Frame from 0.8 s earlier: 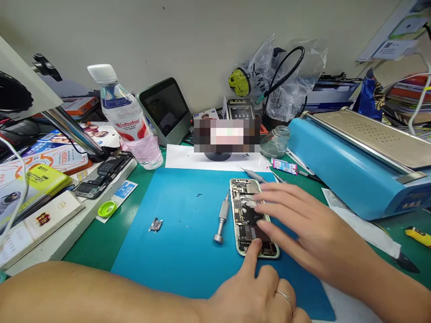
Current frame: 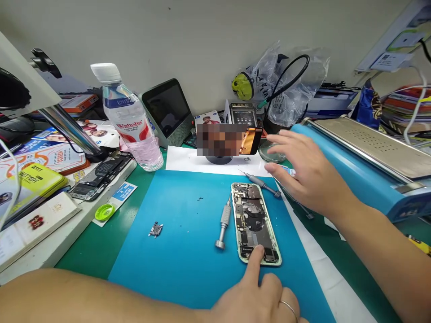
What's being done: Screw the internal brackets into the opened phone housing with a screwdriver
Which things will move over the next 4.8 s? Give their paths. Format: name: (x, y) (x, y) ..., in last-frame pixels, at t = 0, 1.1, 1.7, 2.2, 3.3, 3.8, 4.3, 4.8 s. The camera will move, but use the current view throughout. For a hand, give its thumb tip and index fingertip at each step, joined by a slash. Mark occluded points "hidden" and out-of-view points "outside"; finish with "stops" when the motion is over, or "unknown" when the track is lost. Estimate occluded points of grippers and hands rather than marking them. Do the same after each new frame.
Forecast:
silver precision screwdriver: (224, 224) (224, 224) (224, 224) (224, 224) (224, 224) (210, 220) (342, 209) (309, 208)
gray precision screwdriver: (262, 184) (262, 184) (278, 192) (282, 187) (273, 182) stops
left hand: (301, 318)/(279, 321) outside outside outside outside outside outside outside
right hand: (266, 165)/(264, 156) (280, 198)/(276, 193) (292, 202)/(291, 196) (279, 201)/(287, 204) (237, 230)/(227, 231) (217, 220)/(212, 232) (329, 205)/(359, 174) (299, 215)/(316, 189)

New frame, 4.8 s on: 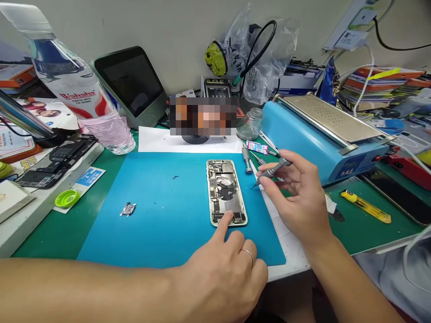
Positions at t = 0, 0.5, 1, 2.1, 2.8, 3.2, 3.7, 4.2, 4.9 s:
silver precision screwdriver: (271, 171) (274, 174) (275, 173) (290, 200) stops
left hand: (259, 282)/(246, 273) (259, 287)/(246, 273) (264, 294)/(248, 278) (253, 220)/(252, 212) (250, 215)/(251, 214) (252, 217)/(250, 217) (250, 216)/(248, 218) (249, 215)/(247, 219) (246, 214)/(245, 218)
right hand: (263, 179)/(277, 153) (261, 182)/(280, 154) (264, 180)/(286, 151) (291, 200)/(310, 179) (287, 204)/(305, 180) (286, 202)/(306, 180) stops

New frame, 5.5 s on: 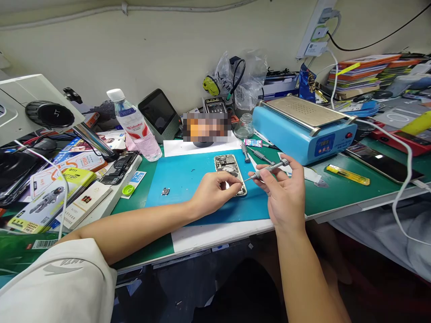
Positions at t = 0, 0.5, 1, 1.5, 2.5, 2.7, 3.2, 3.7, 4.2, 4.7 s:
silver precision screwdriver: (267, 170) (266, 170) (266, 170) (267, 170) (268, 169) (267, 169) (268, 170) (267, 170) (283, 170) (283, 160)
left hand: (241, 184)/(243, 189) (241, 184)/(242, 190) (240, 184)/(241, 189) (239, 184)/(241, 189) (240, 184)/(242, 188) (239, 184)/(241, 189) (240, 183)/(241, 188) (234, 183)/(233, 182) (249, 217)/(249, 201) (253, 219)/(252, 196)
right hand: (261, 167)/(280, 156) (259, 168)/(280, 156) (258, 168)/(280, 155) (259, 169)/(281, 156) (259, 169)/(280, 156) (258, 169)/(280, 156) (258, 169)/(280, 156) (259, 169)/(281, 156) (275, 166)/(304, 158) (272, 162)/(302, 143)

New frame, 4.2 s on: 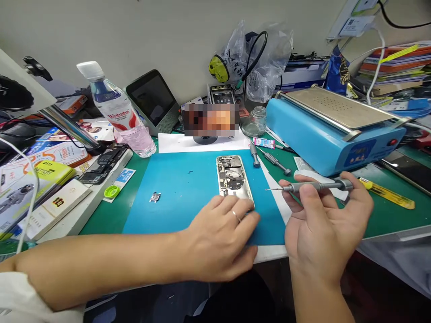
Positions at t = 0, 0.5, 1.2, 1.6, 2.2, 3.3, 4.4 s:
silver precision screwdriver: (310, 187) (315, 176) (297, 171) (296, 172) (281, 177) (273, 182) (280, 180)
left hand: (257, 244)/(258, 221) (263, 250)/(264, 215) (263, 248)/(256, 204) (263, 248)/(254, 206) (261, 244)/(255, 205) (260, 242)/(253, 205) (261, 242)/(257, 209)
right hand: (300, 181)/(343, 173) (298, 176)/(351, 154) (278, 176)/(321, 148) (279, 177)/(317, 152) (265, 188)/(286, 158) (260, 193)/(279, 161) (266, 186)/(291, 157)

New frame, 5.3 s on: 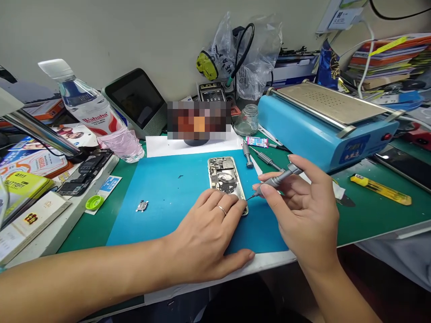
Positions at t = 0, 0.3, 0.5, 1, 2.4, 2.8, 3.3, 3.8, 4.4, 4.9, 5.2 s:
left hand: (255, 251)/(247, 211) (255, 252)/(247, 213) (254, 252)/(248, 214) (254, 253)/(249, 212) (246, 211)/(248, 214) (245, 210)/(247, 215) (244, 209)/(247, 217) (244, 211)/(247, 218) (243, 210)/(246, 220) stops

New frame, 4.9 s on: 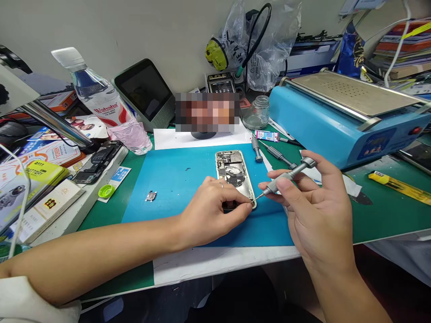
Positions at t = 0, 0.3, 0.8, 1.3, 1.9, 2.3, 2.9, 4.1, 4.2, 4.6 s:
silver precision screwdriver: (286, 178) (286, 177) (304, 177) (302, 177) (287, 180) (285, 182) (277, 183) (290, 179) stops
left hand: (252, 203)/(254, 214) (251, 204)/(253, 213) (247, 208)/(242, 201) (247, 207)/(248, 199) (247, 200)/(244, 205) (246, 201)/(246, 205) (245, 199)/(244, 204) (253, 201)/(252, 201) (251, 200)/(252, 202) (251, 202)/(253, 205)
right hand: (277, 176)/(300, 151) (277, 175)/(300, 151) (295, 173)/(332, 150) (293, 174)/(331, 150) (271, 181)/(308, 152) (266, 184)/(301, 154) (260, 188)/(291, 156) (274, 179)/(310, 152) stops

